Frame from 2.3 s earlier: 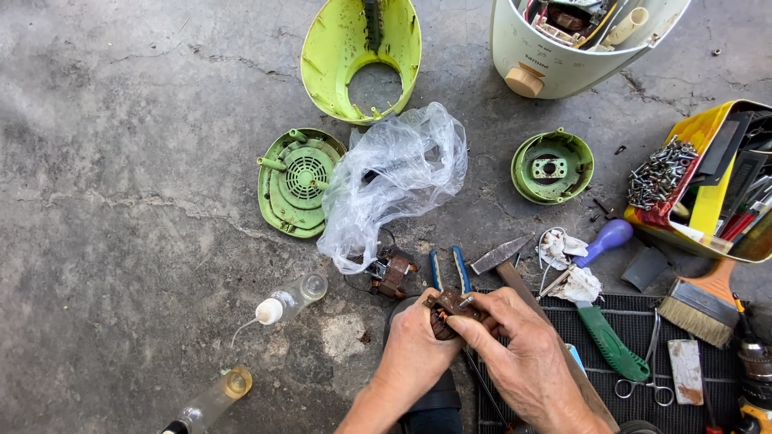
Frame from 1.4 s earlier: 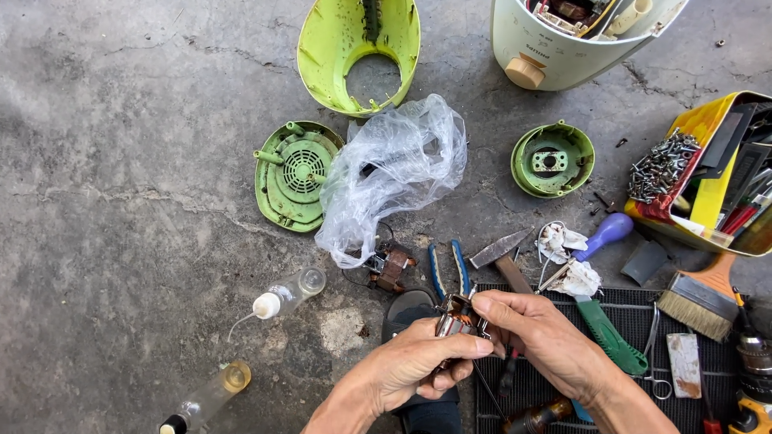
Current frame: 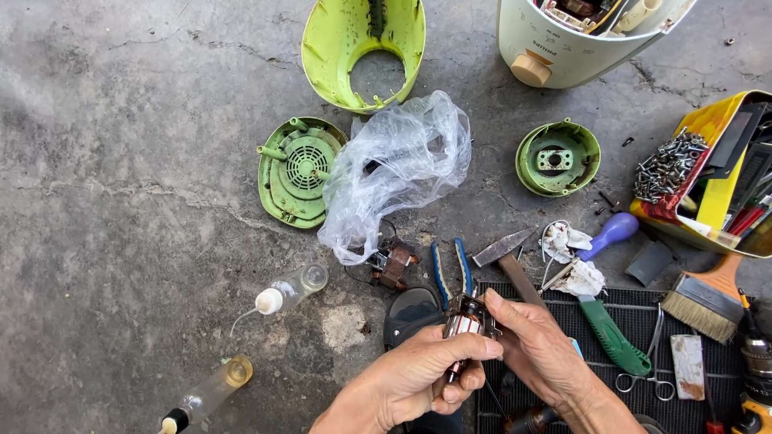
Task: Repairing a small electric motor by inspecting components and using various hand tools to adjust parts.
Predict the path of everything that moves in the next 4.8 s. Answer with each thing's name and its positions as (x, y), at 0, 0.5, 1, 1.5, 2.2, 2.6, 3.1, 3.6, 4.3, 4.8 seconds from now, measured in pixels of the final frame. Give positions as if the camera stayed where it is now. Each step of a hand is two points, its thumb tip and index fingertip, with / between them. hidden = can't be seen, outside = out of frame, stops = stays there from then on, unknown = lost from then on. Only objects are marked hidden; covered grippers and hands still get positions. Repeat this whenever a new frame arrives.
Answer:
small motor rotor with metal bracket: (466, 328) (464, 324) (462, 327) (457, 340) (443, 330) (443, 325) (443, 327) (447, 310) outside outside
left hand: (489, 344)/(485, 357) (492, 334)/(492, 351) (491, 339)/(487, 355) (479, 380)/(450, 380) (454, 370)/(460, 351) (460, 362)/(466, 339) (464, 366)/(468, 340) (448, 328)/(438, 293) outside outside
right hand: (494, 297)/(468, 324) (491, 292)/(468, 322) (487, 297)/(462, 328) (485, 336)/(465, 337) (460, 343)/(452, 319) (461, 337)/(449, 314) (460, 344)/(451, 316) (469, 339)/(457, 286) outside outside

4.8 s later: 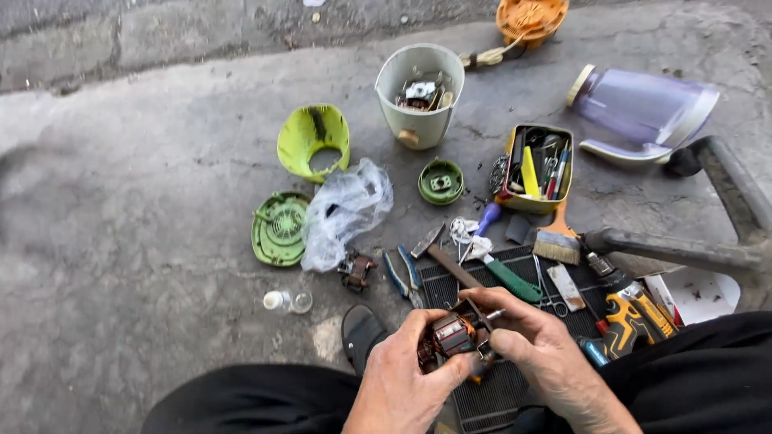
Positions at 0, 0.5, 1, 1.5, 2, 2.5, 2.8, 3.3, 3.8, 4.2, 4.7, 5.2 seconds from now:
small motor rotor with metal bracket: (455, 335) (465, 324) (470, 327) (478, 330) (473, 333) (462, 322) (447, 318) (453, 314) (459, 312) (457, 311) (450, 314) (435, 323)
left hand: (466, 367)/(447, 324) (471, 355)/(455, 311) (476, 359)/(463, 314) (488, 362)/(466, 322) (476, 360)/(471, 332) (471, 345)/(462, 313) (457, 333)/(433, 313) (473, 326)/(455, 319) (467, 312)/(472, 304) (467, 320)/(454, 304) (459, 322)/(449, 303) (443, 329)/(446, 311)
right hand: (495, 336)/(468, 298) (498, 335)/(476, 291) (505, 333)/(482, 295) (511, 330)/(486, 291) (506, 335)/(476, 300) (482, 344)/(469, 290) (493, 303)/(474, 292) (473, 306)/(461, 295) (477, 302)/(465, 297) (482, 295)/(467, 324) (478, 299)/(467, 316) (465, 329)/(450, 334)

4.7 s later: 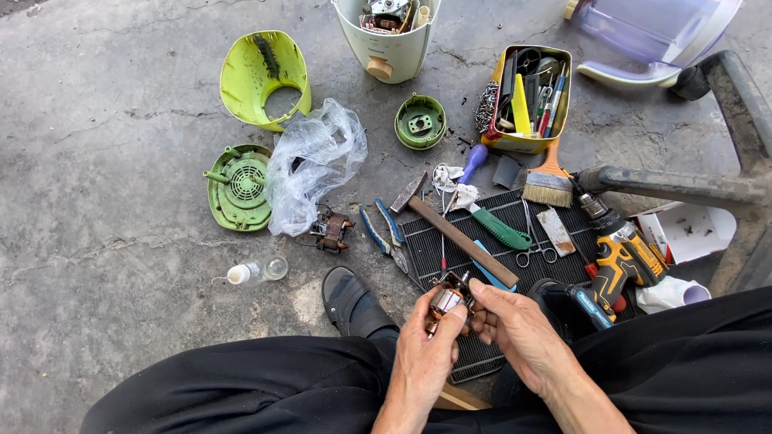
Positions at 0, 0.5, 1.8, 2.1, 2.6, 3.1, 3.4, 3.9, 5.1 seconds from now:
small motor rotor with metal bracket: (448, 303) (431, 317) (441, 317) (440, 316) (444, 316) (443, 312) stops
left hand: (458, 313)/(446, 288) (440, 326)/(442, 301) (463, 330)/(435, 281) (465, 329)/(428, 281) (465, 327)/(426, 286) (459, 332)/(441, 301) (459, 332)/(444, 297) (457, 332)/(438, 294) (459, 331)/(436, 299)
right hand: (478, 285)/(467, 303) (465, 322)/(449, 326) (475, 311)/(447, 313) (474, 306)/(444, 315) (477, 307)/(452, 298) (468, 318)/(458, 292) (464, 324)/(456, 293) (463, 324)/(454, 294) (476, 299)/(460, 292)

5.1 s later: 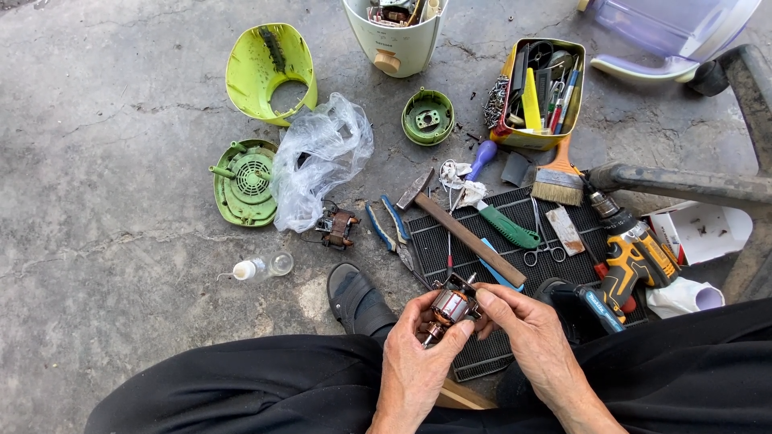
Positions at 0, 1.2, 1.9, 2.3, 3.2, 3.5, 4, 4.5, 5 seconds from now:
small motor rotor with metal bracket: (450, 307) (449, 306) (450, 310) (451, 310) (428, 293) (424, 291) (400, 290) stops
thin screwdriver with red and black handle: (450, 260) (450, 260) (450, 260) (450, 260) (450, 260) (450, 260) (450, 260) (453, 265) (430, 280)
left hand: (467, 331)/(445, 297) (467, 331)/(444, 296) (464, 337)/(444, 295) (461, 337)/(440, 297) (445, 313)/(422, 289) (440, 309)/(420, 287) (393, 283)/(399, 279) (382, 281)/(396, 273) (370, 267)/(402, 274)
right hand: (485, 298)/(469, 291) (486, 297)/(468, 292) (481, 296)/(465, 291) (476, 296)/(465, 299) (473, 290)/(459, 276) (471, 281)/(457, 272) (506, 246)/(494, 238) (455, 278)/(466, 281) (469, 305)/(450, 281)

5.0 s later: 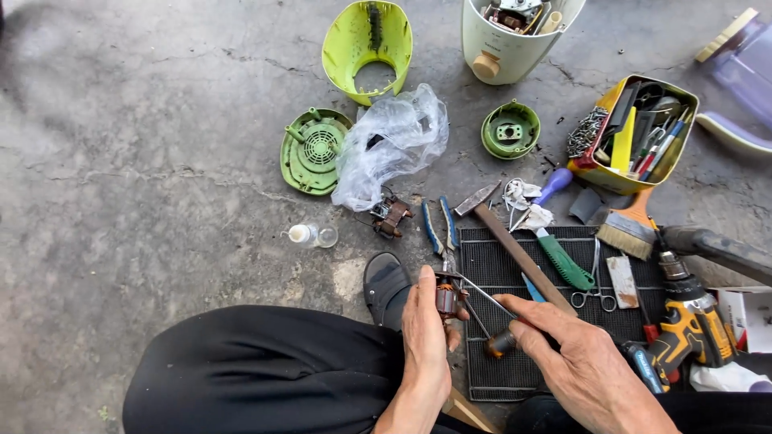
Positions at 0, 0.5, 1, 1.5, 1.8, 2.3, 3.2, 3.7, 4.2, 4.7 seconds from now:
small motor rotor with metal bracket: (445, 299) (465, 309) (472, 310) (471, 310) (472, 308) (474, 307) (483, 314) (486, 314) (498, 308) (502, 299)
thin screwdriver with red and black handle: (502, 309) (515, 320) (520, 321) (519, 319) (517, 319) (518, 317) (509, 323) (575, 304) (554, 316) (561, 316)
left hand: (421, 273)/(450, 286) (429, 277)/(451, 299) (430, 278)/(453, 296) (429, 280)/(454, 298) (429, 278)/(453, 299) (434, 279)/(454, 298) (436, 280)/(454, 293) (432, 280)/(458, 293) (444, 288)/(470, 280) (461, 283)/(466, 277)
right hand: (521, 337)/(501, 306) (520, 334)/(497, 317) (519, 336)/(498, 323) (519, 333)/(499, 319) (517, 336)/(496, 319) (515, 333)/(492, 315) (503, 341)/(487, 311) (557, 321)/(550, 298) (540, 329)/(537, 308) (547, 333)/(540, 303)

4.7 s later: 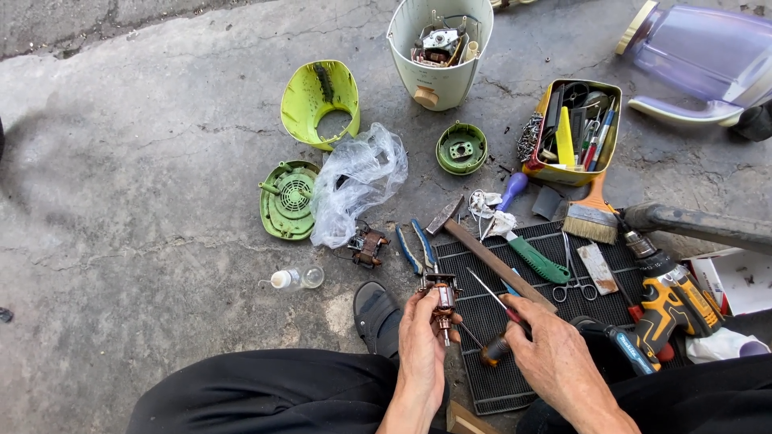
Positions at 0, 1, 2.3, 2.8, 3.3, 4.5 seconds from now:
small motor rotor with metal bracket: (443, 300) (436, 265) (431, 273) (448, 282) (448, 282) (442, 278)
thin screwdriver with red and black handle: (507, 310) (501, 277) (507, 274) (513, 267) (533, 253) (353, 297)
left hand: (430, 295)/(438, 288) (449, 276)/(432, 272) (438, 286)/(424, 266) (434, 277)/(408, 262) (396, 160)/(390, 109) (363, 292)/(366, 282)
right hand: (515, 331)/(508, 304) (492, 280)/(503, 278) (499, 276)/(508, 275) (504, 270)/(508, 270) (526, 261)/(522, 237) (453, 273)/(460, 260)

